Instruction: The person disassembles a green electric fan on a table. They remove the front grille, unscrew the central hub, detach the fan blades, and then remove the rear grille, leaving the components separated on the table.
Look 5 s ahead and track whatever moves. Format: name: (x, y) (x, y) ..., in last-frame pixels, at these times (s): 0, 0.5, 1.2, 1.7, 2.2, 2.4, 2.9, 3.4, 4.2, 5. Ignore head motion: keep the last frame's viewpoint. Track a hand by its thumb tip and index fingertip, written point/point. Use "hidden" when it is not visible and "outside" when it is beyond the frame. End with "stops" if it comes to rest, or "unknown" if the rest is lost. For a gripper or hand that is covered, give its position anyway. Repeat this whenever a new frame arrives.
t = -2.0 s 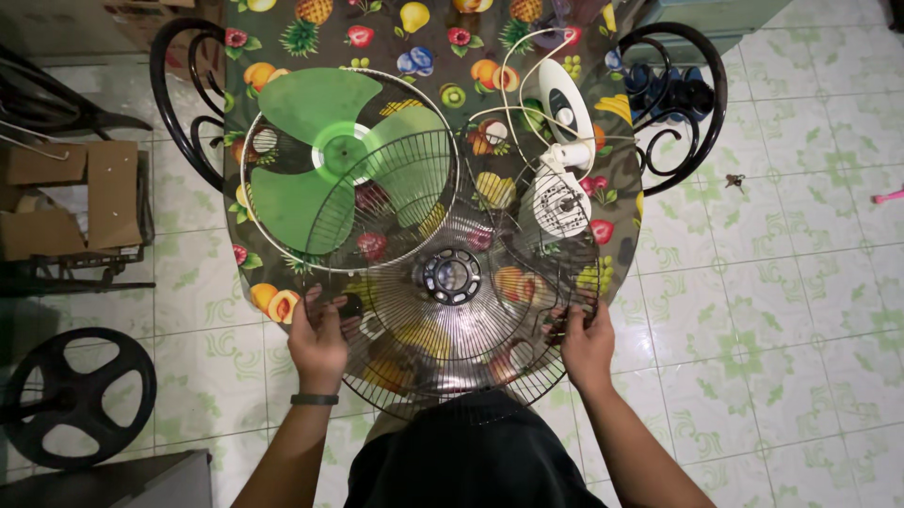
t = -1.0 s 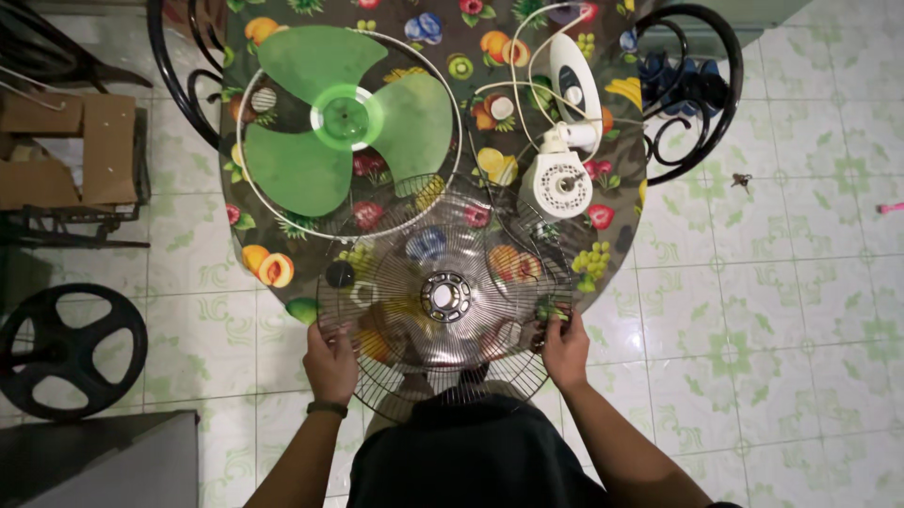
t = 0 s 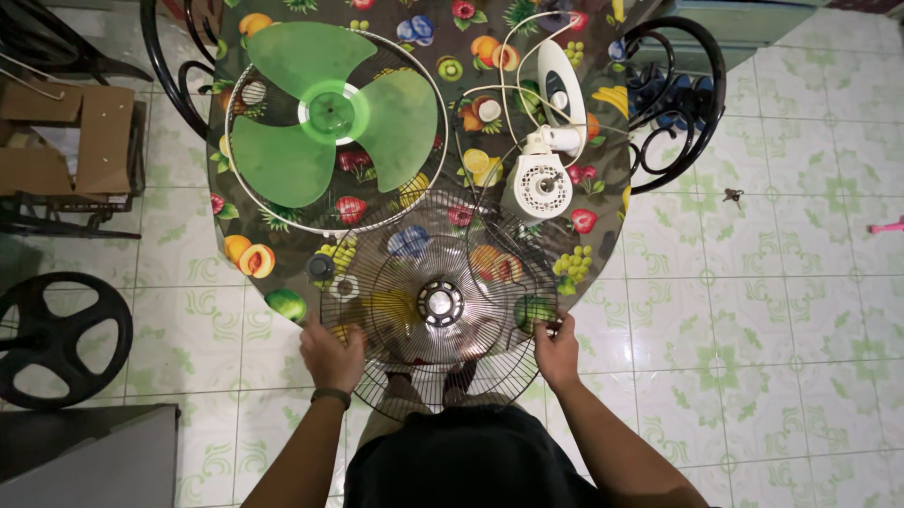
black wire fan grille: (439, 303) (440, 305) (440, 305) (440, 305) (440, 307) (440, 305) (441, 306) (444, 283) (499, 204) (558, 173)
left hand: (356, 328)/(312, 310) (345, 276)/(331, 241) (360, 286)/(359, 269) (365, 310)/(365, 302) (359, 338)/(333, 308) (336, 336)/(312, 304) (318, 322)/(311, 316) (297, 290)/(287, 283) (358, 187)/(341, 154) (427, 149)/(407, 111)
right hand: (538, 321)/(557, 309) (581, 277)/(601, 253) (551, 284)/(550, 266) (556, 296)/(556, 285) (543, 310)/(555, 292) (545, 319)/(550, 294) (552, 319)/(552, 298) (571, 305)/(578, 281) (621, 268)/(633, 249) (671, 261)/(683, 243)

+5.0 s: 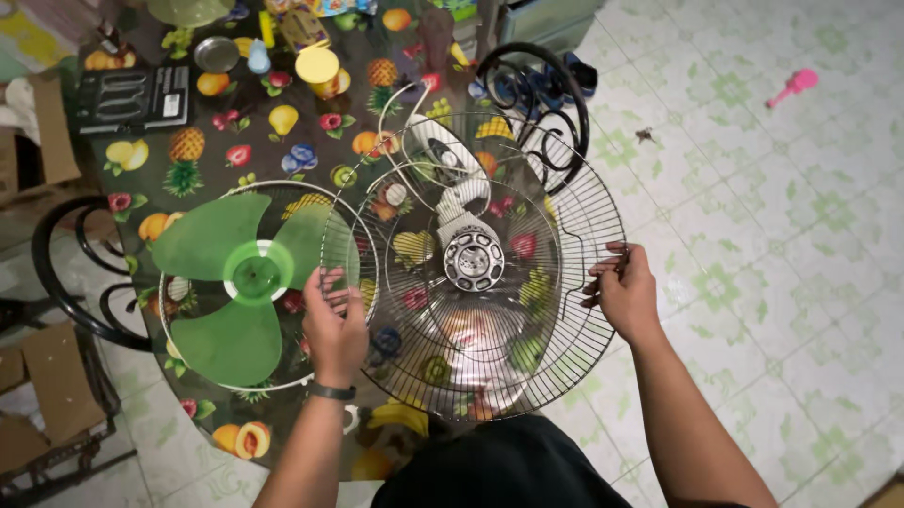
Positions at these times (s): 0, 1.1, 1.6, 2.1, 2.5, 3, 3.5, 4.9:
black wire fan grille: (473, 261) (484, 245) stops
left hand: (355, 289)/(321, 265) (384, 290)/(355, 275) (389, 272)/(362, 253) (392, 274)/(361, 253) (392, 272)/(359, 254) (394, 274)/(361, 255) (395, 271)/(360, 250) (334, 383)/(313, 373)
right hand: (608, 269)/(609, 249) (599, 225)/(598, 206) (587, 236)/(588, 223) (583, 237)/(584, 226) (583, 238)/(585, 226) (584, 240)/(586, 226) (580, 243)/(585, 226) (482, 287)/(466, 267)

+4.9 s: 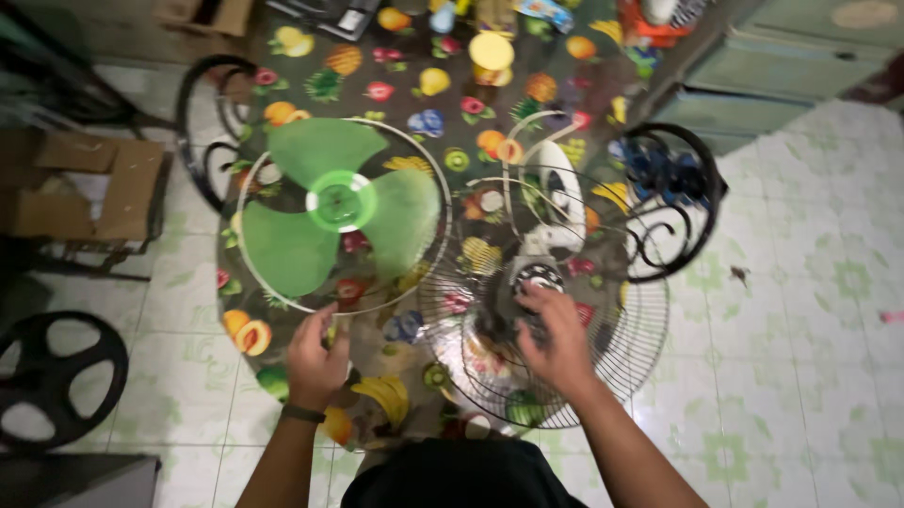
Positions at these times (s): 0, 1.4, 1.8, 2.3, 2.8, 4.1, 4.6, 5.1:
black wire fan grille: (540, 286) (504, 305) (504, 305) (504, 305) (504, 305) (518, 306) stops
white plastic lock nut: hidden (303, 378) (299, 386) (320, 366) (484, 338) (521, 306) stops
left hand: (345, 325)/(333, 305) (193, 412)/(176, 391) (202, 409)/(185, 386) (216, 367)/(213, 343) (361, 332)/(355, 311) (490, 329)/(489, 297) (508, 325)/(505, 292) (511, 329)/(502, 297)
right hand: (522, 323)/(520, 297) (282, 407)/(286, 367) (282, 413)/(277, 371) (300, 395)/(295, 352) (469, 361)/(484, 323) (523, 324)/(532, 291) (520, 324)/(526, 285) (528, 324)/(515, 287)

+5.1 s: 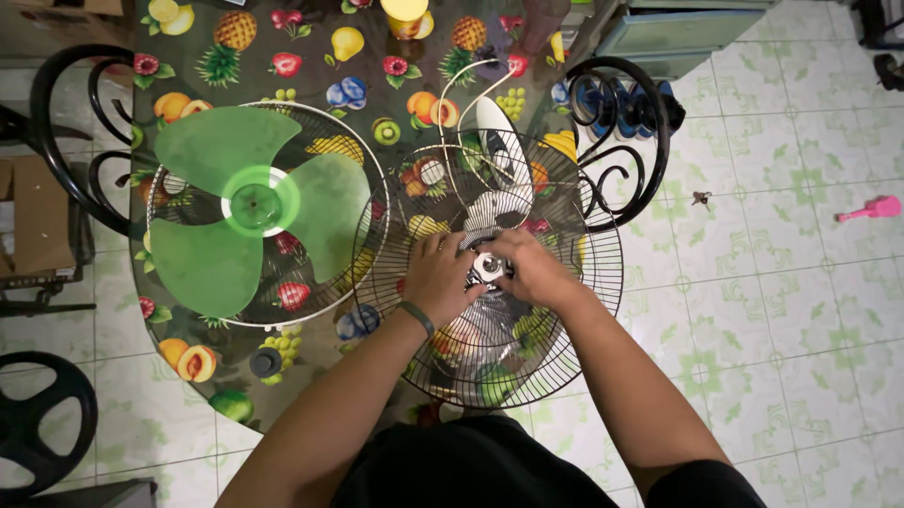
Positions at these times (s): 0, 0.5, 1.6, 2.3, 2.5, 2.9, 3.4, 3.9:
left hand: (482, 291)/(469, 259) (480, 295)/(478, 251) (483, 291)/(476, 244) (476, 295)/(472, 251) (477, 295)/(473, 251) (477, 295)/(473, 253) (479, 294)/(474, 251) (484, 285)/(481, 245)
right hand: (499, 284)/(479, 248) (496, 288)/(497, 250) (486, 285)/(515, 286) (492, 295)/(510, 243) (492, 293)/(515, 264) (495, 295)/(512, 264) (495, 292)/(505, 257) (484, 285)/(507, 259)

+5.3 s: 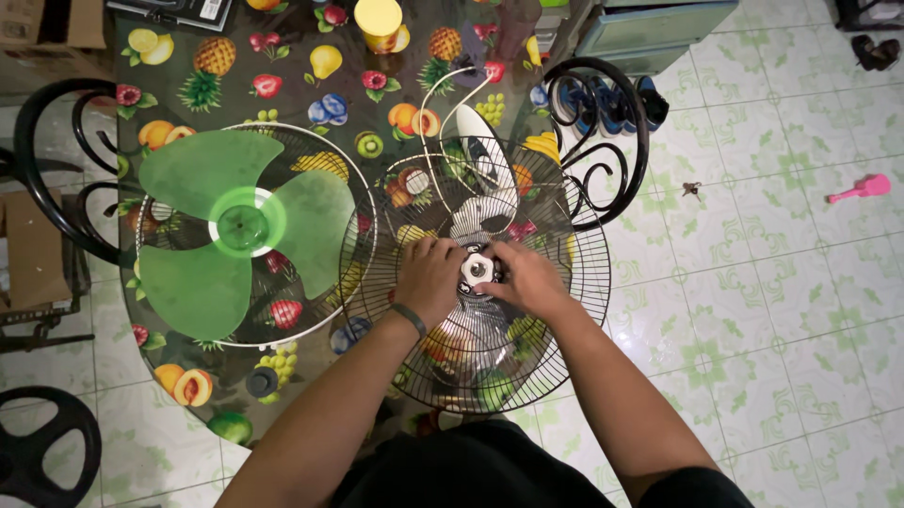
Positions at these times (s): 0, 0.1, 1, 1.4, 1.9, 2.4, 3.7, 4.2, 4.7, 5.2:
left hand: (454, 274)/(464, 252) (454, 276)/(462, 255) (459, 290)/(463, 254) (471, 287)/(468, 254) (467, 287)/(463, 260) (464, 291)/(462, 258) (474, 302)/(462, 228) stops
right hand: (477, 291)/(487, 257) (468, 288)/(495, 267) (482, 289)/(474, 250) (476, 290)/(480, 253) (485, 289)/(473, 252) (476, 292)/(471, 247) (478, 294)/(479, 252) (478, 289)/(479, 256) (467, 278)/(487, 256) (479, 289)/(475, 253)

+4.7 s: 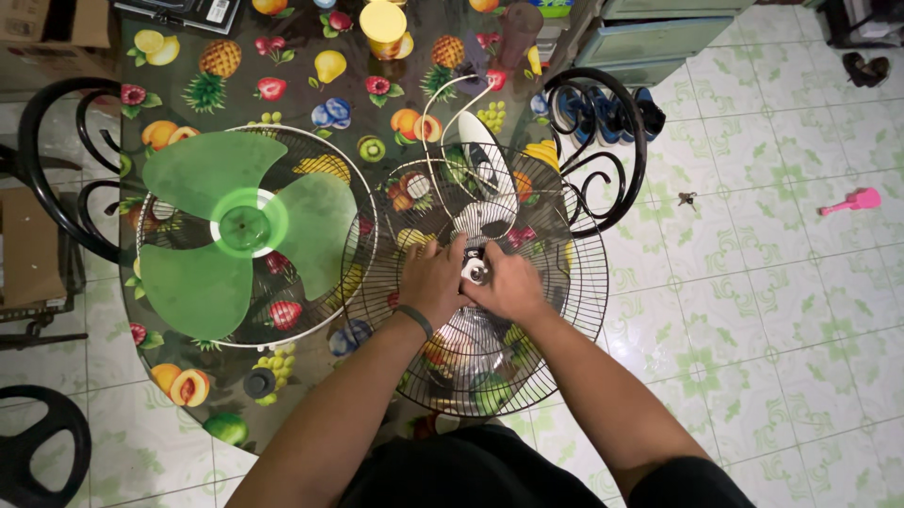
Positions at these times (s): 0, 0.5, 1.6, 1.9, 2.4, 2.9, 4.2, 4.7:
left hand: (470, 303)/(460, 233) (472, 305)/(462, 233) (467, 305)/(460, 237) (461, 296)/(460, 239) (464, 300)/(460, 236) (469, 299)/(463, 234) (465, 300)/(461, 254) (467, 295)/(462, 244)

